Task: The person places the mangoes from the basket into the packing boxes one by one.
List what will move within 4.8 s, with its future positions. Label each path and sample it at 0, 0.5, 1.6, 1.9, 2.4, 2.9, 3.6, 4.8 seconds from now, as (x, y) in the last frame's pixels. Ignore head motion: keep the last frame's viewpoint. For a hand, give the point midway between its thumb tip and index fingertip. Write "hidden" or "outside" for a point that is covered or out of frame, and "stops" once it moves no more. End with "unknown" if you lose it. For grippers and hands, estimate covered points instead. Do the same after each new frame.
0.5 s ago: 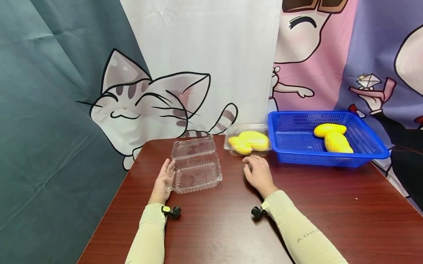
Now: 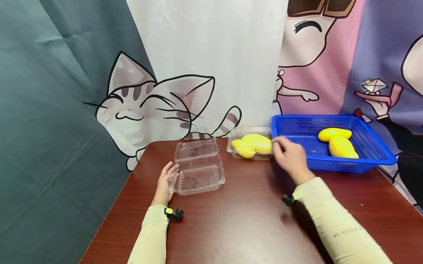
large yellow mango: (342, 148) (337, 151) (321, 130) (288, 123) (232, 142) (198, 163) (191, 176) (195, 178)
right hand: (275, 143) (338, 137) (325, 133) (291, 124) (233, 143) (200, 163) (191, 170) (219, 158)

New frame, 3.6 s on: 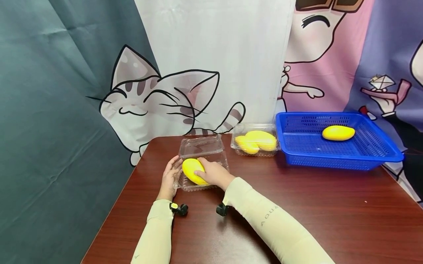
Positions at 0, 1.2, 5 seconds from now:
right hand: (196, 166) (224, 154) (336, 140)

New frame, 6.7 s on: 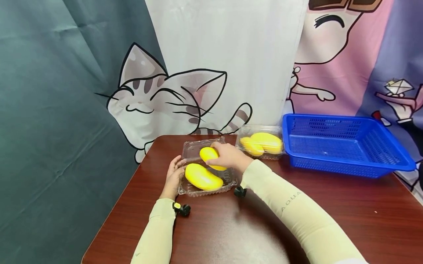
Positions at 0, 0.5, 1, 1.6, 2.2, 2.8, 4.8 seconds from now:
clear plastic clamshell box: (207, 169) (206, 169) (207, 169) (205, 171) (204, 168) (205, 169) (201, 158)
small yellow mango: (212, 158) (212, 164) (215, 167) (212, 151) stops
left hand: (181, 163) (181, 163) (181, 164) (178, 165) (172, 158) (167, 148) unknown
right hand: (208, 156) (208, 163) (209, 165) (228, 155) (226, 150) (228, 139) (224, 155)

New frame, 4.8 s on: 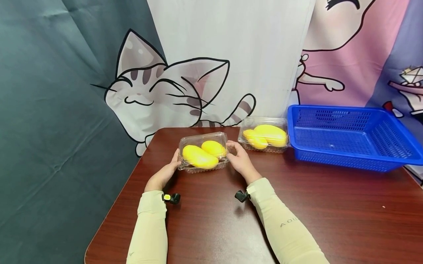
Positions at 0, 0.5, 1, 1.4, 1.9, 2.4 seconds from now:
right hand: (227, 150) (228, 151) (231, 153) (231, 159) (229, 158) unknown

